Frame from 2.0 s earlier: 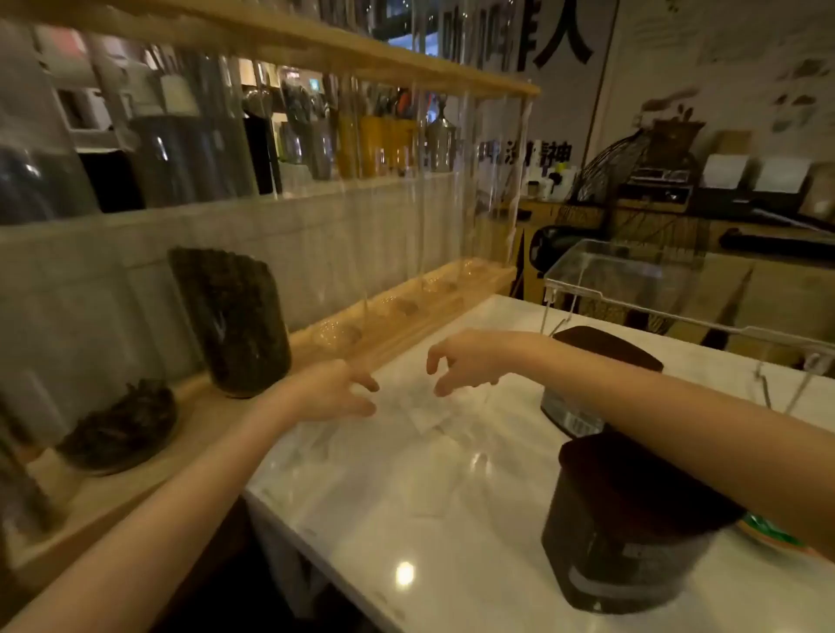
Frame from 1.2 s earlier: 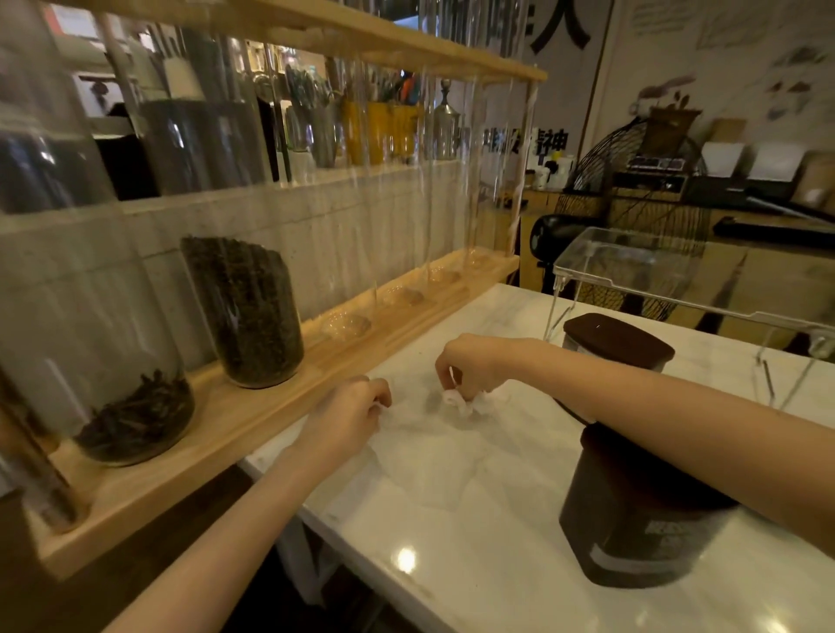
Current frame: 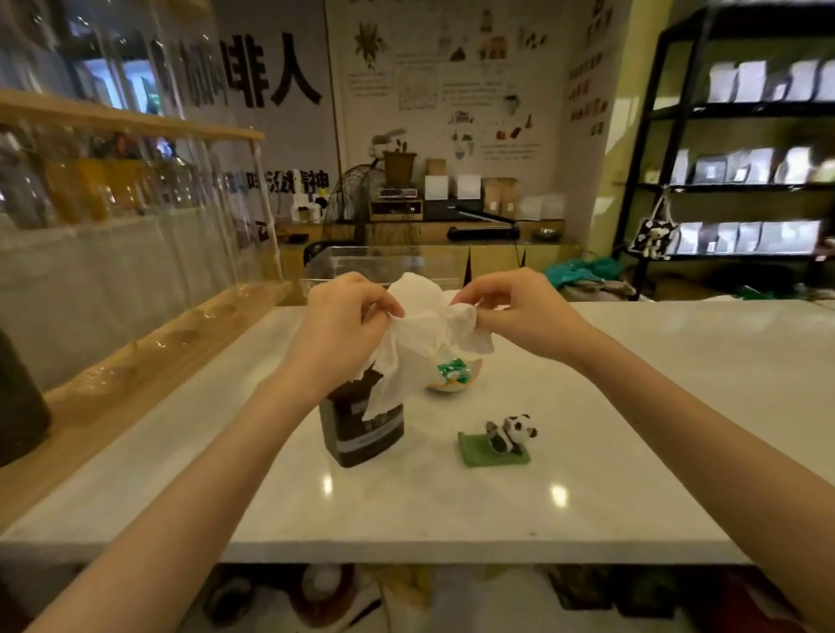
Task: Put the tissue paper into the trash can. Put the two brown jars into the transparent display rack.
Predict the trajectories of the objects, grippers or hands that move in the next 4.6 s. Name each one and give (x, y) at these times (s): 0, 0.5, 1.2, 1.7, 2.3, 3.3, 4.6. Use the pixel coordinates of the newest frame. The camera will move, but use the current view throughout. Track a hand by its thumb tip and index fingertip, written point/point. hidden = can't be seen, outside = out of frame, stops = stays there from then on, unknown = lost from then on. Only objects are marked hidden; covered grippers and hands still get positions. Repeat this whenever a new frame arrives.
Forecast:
white tissue paper: (419, 337) outside outside outside outside hidden hidden
brown Hershey's cocoa jar: (363, 415) (363, 415) (363, 415) (363, 415) (363, 415) (363, 415) (350, 379)
left hand: (381, 303)/(403, 306) (692, 612)/(688, 605) outside outside outside (531, 463)/(518, 417) (349, 416)/(332, 361)
right hand: (456, 313)/(445, 310) (719, 619)/(705, 617) outside outside outside (594, 523)/(575, 515) (372, 387)/(372, 371)

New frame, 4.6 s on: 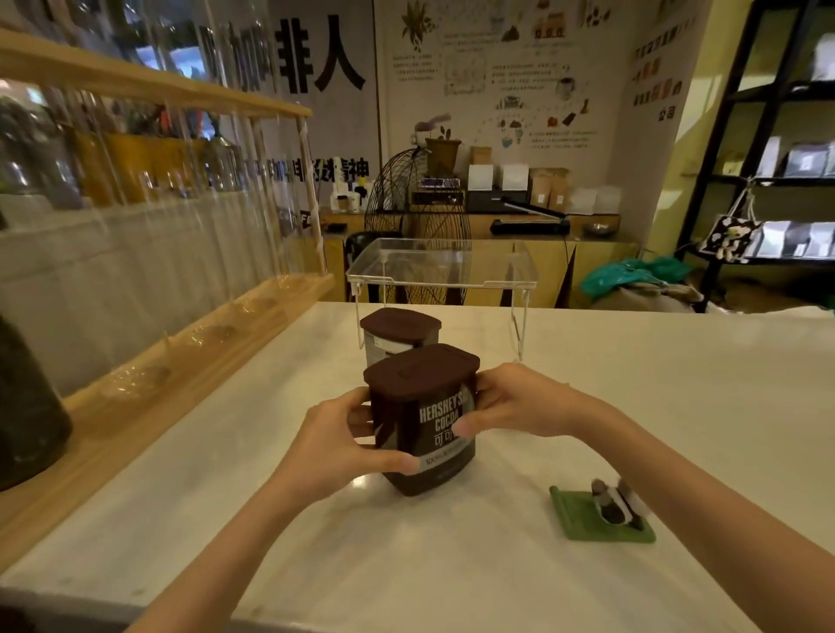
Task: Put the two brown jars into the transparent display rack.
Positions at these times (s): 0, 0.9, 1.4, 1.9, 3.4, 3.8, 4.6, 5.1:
brown Hershey's cocoa jar: (423, 418) (389, 192) (390, 221) stops
brown Hershey's cocoa jar: (399, 342) (399, 342) (399, 342) (399, 342) (405, 357) (403, 314) (429, 216) (428, 232)
left hand: (423, 470)/(399, 389) (401, 211)/(374, 185) (404, 232)/(379, 218) (403, 238)/(372, 225) (427, 369)/(386, 310) (415, 317)/(389, 262) (424, 216)/(414, 172) (421, 226)/(418, 197)
right hand: (448, 427)/(443, 401) (411, 192)/(412, 186) (406, 235)/(405, 224) (405, 248)/(400, 234) (415, 384)/(406, 347) (406, 331)/(406, 288) (424, 232)/(436, 202) (421, 245)/(435, 228)

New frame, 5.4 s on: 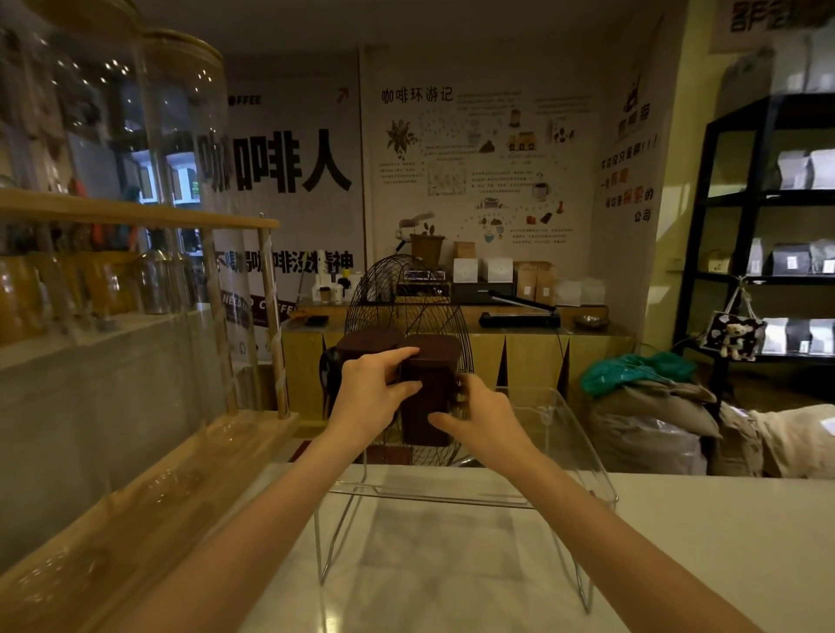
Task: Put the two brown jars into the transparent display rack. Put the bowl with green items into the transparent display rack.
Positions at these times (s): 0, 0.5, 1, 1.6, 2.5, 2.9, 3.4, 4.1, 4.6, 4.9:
orange-rimmed bowl with green items: outside outside outside outside (601, 627) (569, 431) (528, 403) stops
left hand: (418, 386)/(415, 344) (422, 369)/(410, 332) (449, 395)/(408, 335) outside/(580, 619) outside (555, 450)/(564, 457) (517, 406)/(519, 419) (511, 401)/(514, 414) (556, 422)/(529, 399) (695, 609)/(670, 521)
right hand: (427, 412)/(444, 384) (436, 413)/(446, 393) (465, 464)/(466, 418) outside (684, 614)/(655, 619) (619, 396)/(627, 409) (566, 360)/(551, 389) (561, 380)/(557, 371) (670, 543)/(645, 482) outside

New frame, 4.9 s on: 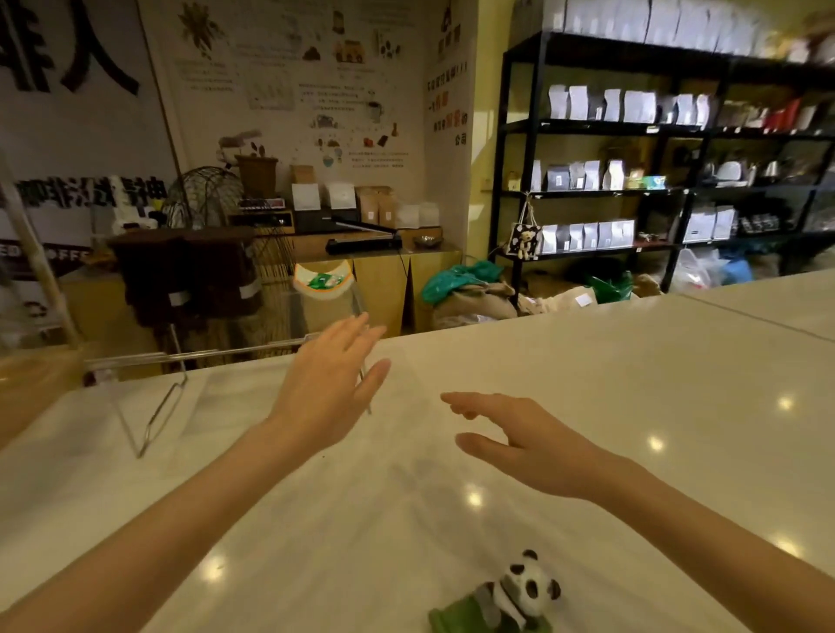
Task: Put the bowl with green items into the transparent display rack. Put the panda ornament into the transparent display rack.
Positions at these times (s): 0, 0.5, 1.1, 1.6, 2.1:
panda ornament on green base: (505, 603) (505, 603) (500, 607) (418, 427) (343, 293)
left hand: (389, 358)/(385, 318) outside/(482, 573) outside/(479, 605) (391, 466)/(404, 421) (318, 308)/(322, 289)
right hand: (454, 432)/(434, 387) (514, 615)/(482, 549) (518, 611)/(491, 553) (428, 417)/(414, 385) (349, 281)/(346, 262)

